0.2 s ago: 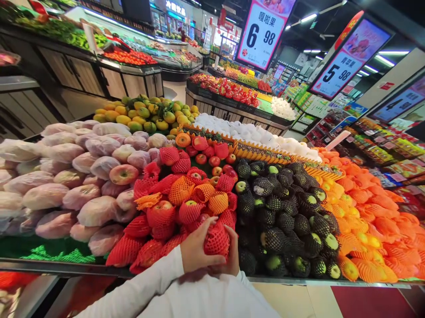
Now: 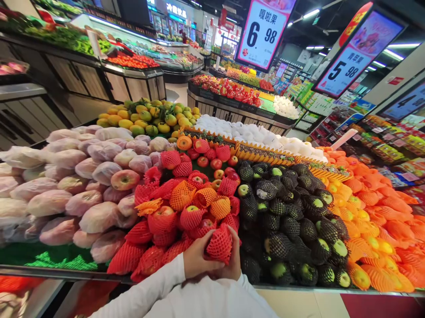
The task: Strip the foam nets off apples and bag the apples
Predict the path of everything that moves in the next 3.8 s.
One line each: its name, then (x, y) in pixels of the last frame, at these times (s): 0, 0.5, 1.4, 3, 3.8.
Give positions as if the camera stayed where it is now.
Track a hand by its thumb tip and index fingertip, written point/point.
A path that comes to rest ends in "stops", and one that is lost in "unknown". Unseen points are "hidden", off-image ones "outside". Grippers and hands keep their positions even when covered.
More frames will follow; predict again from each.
red apple: (219, 245) (203, 169) hidden hidden hidden
red foam net: (220, 243) (204, 167) hidden hidden hidden
yellow-green apple: hidden hidden hidden (212, 188) (215, 241)
left hand: (223, 268)/(224, 233) (209, 179)/(198, 164) (215, 192)/(220, 179) (216, 180)/(213, 186) (220, 258)/(217, 229)
right hand: (209, 260)/(228, 229) (207, 241)/(217, 220) (212, 238)/(213, 228) (214, 238)/(212, 226) (213, 251)/(217, 234)

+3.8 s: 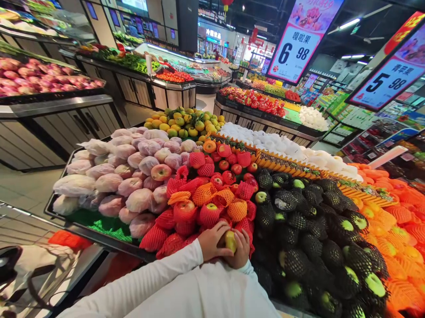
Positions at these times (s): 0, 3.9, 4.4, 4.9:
yellow-green apple: (230, 241) hidden (222, 266) (224, 264)
orange foam net: (179, 197) (228, 250) (223, 257) (225, 259)
left hand: (234, 259)/(232, 231) (213, 239)/(225, 237) (219, 245)/(225, 245) (219, 248)/(224, 242)
right hand: (227, 250)/(232, 234) (240, 240)/(240, 242) (227, 266)/(218, 252) (221, 264)/(222, 245)

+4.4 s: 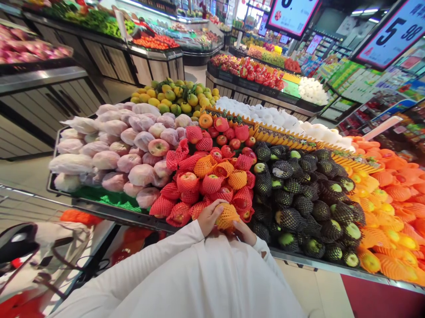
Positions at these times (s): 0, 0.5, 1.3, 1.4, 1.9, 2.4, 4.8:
yellow-green apple: (227, 221) (228, 220) (231, 216) (228, 216) (232, 212) (220, 137) hidden
orange foam net: (227, 216) (228, 218) (231, 211) (229, 210) (234, 213) hidden (220, 139)
left hand: (223, 204)/(229, 206) (223, 207)/(227, 204) (222, 201)/(218, 203) (223, 201)/(218, 200) (231, 228)/(237, 200) (221, 146)/(218, 133) (250, 155)/(245, 155)
right hand: (232, 220)/(222, 211) (226, 220)/(226, 207) (234, 215)/(234, 207) (229, 218)/(231, 207) (238, 212)/(235, 204) (250, 205)/(240, 197) (250, 205)/(245, 197)

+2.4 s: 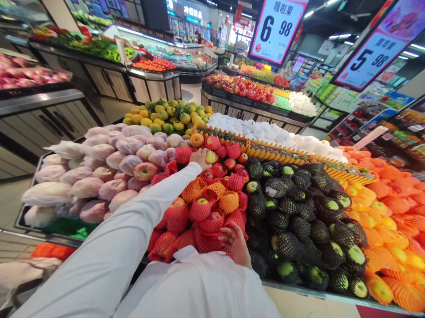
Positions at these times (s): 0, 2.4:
left hand: (211, 166)/(208, 153) (240, 176)/(236, 176)

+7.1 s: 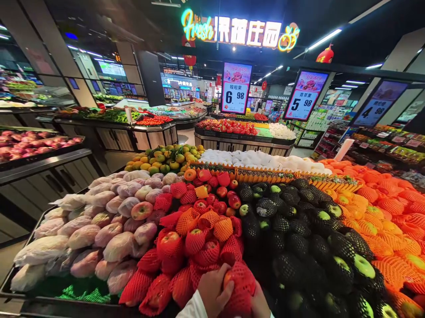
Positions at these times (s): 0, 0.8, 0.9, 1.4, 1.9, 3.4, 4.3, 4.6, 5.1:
red apple: (238, 288) (236, 287) (238, 288) (242, 290) (233, 290) (171, 206) stops
red foam net: (240, 288) (236, 286) (238, 286) (241, 296) (234, 289) (171, 206) stops
red-yellow apple: hidden hidden hidden hidden (232, 201) (232, 201) (235, 202) (233, 204) (215, 227)
red foam net: (163, 202) (163, 202) (163, 202) (163, 202) (163, 202) (158, 192) (230, 284) (242, 273) (247, 259)
left hand: (231, 281)/(232, 274) (225, 259)/(224, 267) (228, 264)/(226, 270) outside/(236, 270) (235, 313)/(236, 269) (164, 198)/(160, 199) (236, 211)/(236, 197) (238, 209)/(233, 197) (218, 233)/(218, 225)
right hand: (233, 295)/(234, 273) (239, 299)/(242, 260) (240, 303)/(241, 261) (249, 295)/(242, 271) (239, 290)/(238, 264) (235, 270)/(230, 262) (234, 279)/(237, 278) (241, 276)/(244, 270) (244, 265)/(247, 263)

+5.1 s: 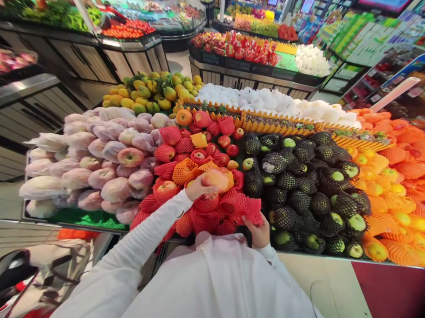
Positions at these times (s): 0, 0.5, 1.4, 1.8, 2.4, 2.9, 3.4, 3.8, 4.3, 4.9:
red-yellow apple: (215, 181) (193, 207) (187, 209) (183, 208) (183, 208) (185, 213) (186, 220) (184, 217) (171, 200) (194, 160)
red foam net: (247, 210) (243, 221) (236, 235) (204, 245) (179, 224) (184, 215) (184, 222) (183, 219) (170, 200) (194, 163)
left hand: (218, 189)/(218, 178) (202, 216)/(191, 195) (193, 216)/(179, 196) (204, 253)/(206, 241) (176, 209)/(177, 207) (179, 202)/(182, 203) (183, 206)/(182, 208) (182, 204)/(180, 209) (161, 183)/(184, 188) (203, 170)/(199, 150)
right hand: (244, 217)/(247, 214) (249, 220)/(248, 219) (239, 236)/(246, 237) (208, 250)/(216, 245) (195, 216)/(201, 210) (203, 213)/(198, 203) (202, 218)/(201, 213) (199, 217)/(201, 210) (205, 213)/(205, 210) (207, 229)/(202, 221)

